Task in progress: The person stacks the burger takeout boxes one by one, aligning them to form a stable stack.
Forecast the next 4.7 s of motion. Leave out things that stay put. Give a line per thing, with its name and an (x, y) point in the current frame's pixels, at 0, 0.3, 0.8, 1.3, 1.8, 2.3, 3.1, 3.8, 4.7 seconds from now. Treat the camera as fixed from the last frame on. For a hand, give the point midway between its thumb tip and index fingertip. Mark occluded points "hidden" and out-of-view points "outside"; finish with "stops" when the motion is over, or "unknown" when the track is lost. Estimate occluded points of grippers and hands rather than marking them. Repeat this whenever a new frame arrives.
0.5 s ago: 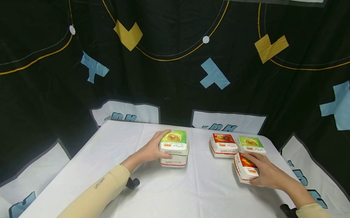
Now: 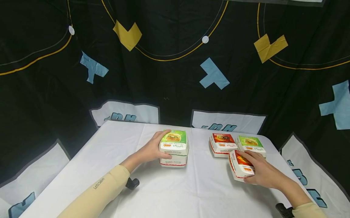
red and white burger box: (242, 166) (240, 165) (236, 163) (232, 161) (228, 159) (224, 156) (215, 152) (210, 147) (203, 143)
right hand: (233, 165) (231, 164) (228, 162) (225, 161) (220, 159) (216, 156) (208, 153) (203, 148) (196, 144)

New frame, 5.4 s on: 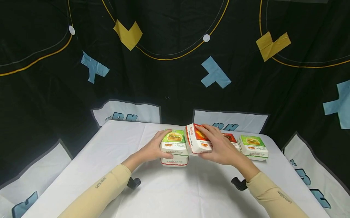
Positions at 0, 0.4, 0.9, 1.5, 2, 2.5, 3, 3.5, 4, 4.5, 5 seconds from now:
red and white burger box: (199, 140) (197, 139) (195, 138) (192, 137) (190, 136) (187, 135) (187, 135) (186, 135) (184, 135) (181, 133) (179, 133)
right hand: (193, 140) (191, 139) (188, 138) (187, 137) (183, 137) (182, 138) (182, 139) (182, 139) (179, 138) (176, 136) (174, 135)

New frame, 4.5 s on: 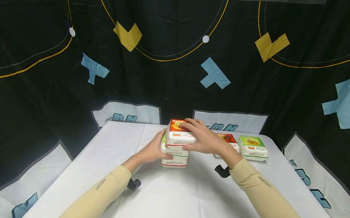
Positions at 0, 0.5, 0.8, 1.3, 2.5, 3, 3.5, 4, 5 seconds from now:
left hand: (168, 142) (168, 142) (170, 142) (169, 142) (170, 143) (169, 141) (169, 139) (164, 130) (167, 129)

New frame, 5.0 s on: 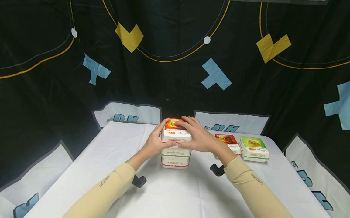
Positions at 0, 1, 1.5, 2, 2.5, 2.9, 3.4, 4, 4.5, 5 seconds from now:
right hand: (172, 134) (192, 136) (201, 139) (207, 141) (211, 142) (213, 143) (213, 144) (214, 145) stops

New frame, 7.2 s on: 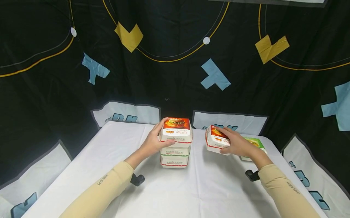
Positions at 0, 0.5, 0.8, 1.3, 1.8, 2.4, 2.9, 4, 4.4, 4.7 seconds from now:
red and white burger box: (219, 139) (217, 135) (216, 134) (213, 130) (210, 127) (206, 123) (200, 121) (190, 119) (186, 118) (183, 117)
right hand: (213, 139) (211, 136) (210, 134) (208, 132) (204, 129) (201, 126) (195, 123) (187, 121) (183, 120) (181, 119)

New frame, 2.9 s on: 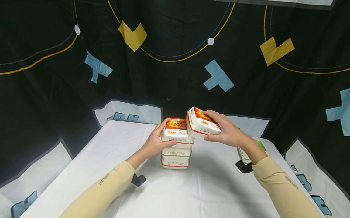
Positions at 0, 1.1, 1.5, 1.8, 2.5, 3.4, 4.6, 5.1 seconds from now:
red and white burger box: (203, 122) (193, 120) (189, 119) (186, 118) (182, 118) (180, 119) stops
left hand: (169, 129) (170, 130) (169, 130) (169, 129) (170, 130) (170, 131) (166, 118) (168, 118)
right hand: (198, 124) (190, 122) (186, 121) (183, 120) (179, 119) (176, 120) stops

